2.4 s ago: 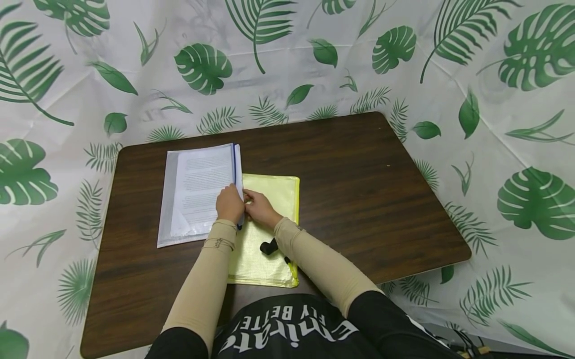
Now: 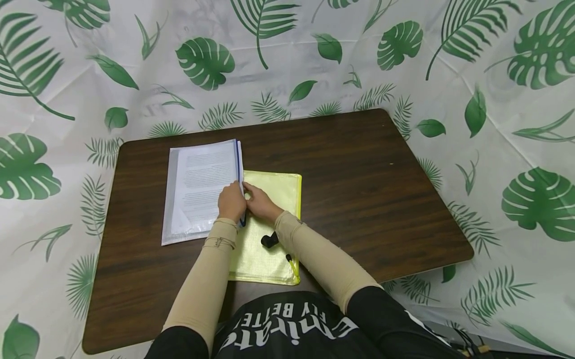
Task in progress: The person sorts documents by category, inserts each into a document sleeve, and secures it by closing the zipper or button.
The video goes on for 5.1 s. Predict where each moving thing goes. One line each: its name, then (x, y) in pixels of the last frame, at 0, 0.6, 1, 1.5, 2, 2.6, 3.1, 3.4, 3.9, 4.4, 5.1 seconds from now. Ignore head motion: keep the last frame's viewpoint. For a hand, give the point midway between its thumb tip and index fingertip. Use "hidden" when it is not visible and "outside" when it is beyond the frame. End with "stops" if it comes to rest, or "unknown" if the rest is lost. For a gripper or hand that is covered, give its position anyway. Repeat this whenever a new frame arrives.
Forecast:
right hand: (245, 191) (246, 185) (245, 184) (243, 184) (244, 180) (243, 179) (250, 174) (253, 166) (247, 151) (241, 145) (242, 150)

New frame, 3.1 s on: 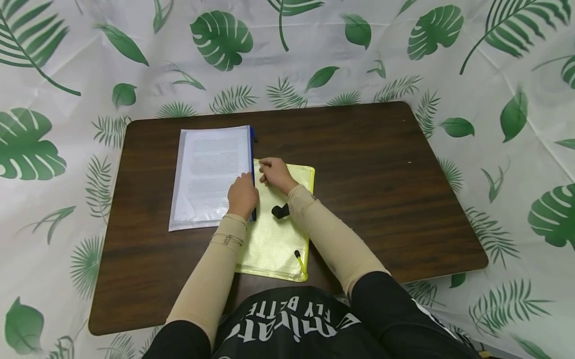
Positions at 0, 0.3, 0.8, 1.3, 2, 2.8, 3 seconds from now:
right hand: (262, 164) (266, 157) (260, 139) (254, 133) (254, 138) (257, 138) unknown

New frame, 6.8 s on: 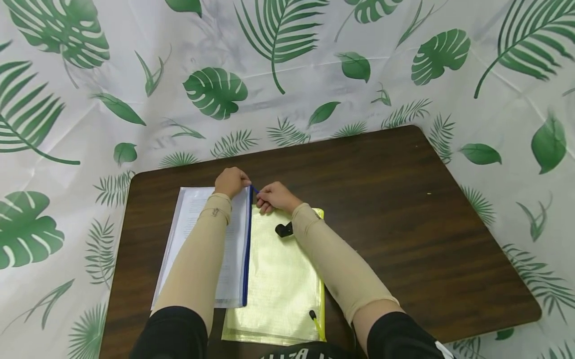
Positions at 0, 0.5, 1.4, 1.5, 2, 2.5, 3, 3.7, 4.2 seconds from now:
right hand: (260, 199) (261, 209) (260, 211) (260, 211) (260, 215) stops

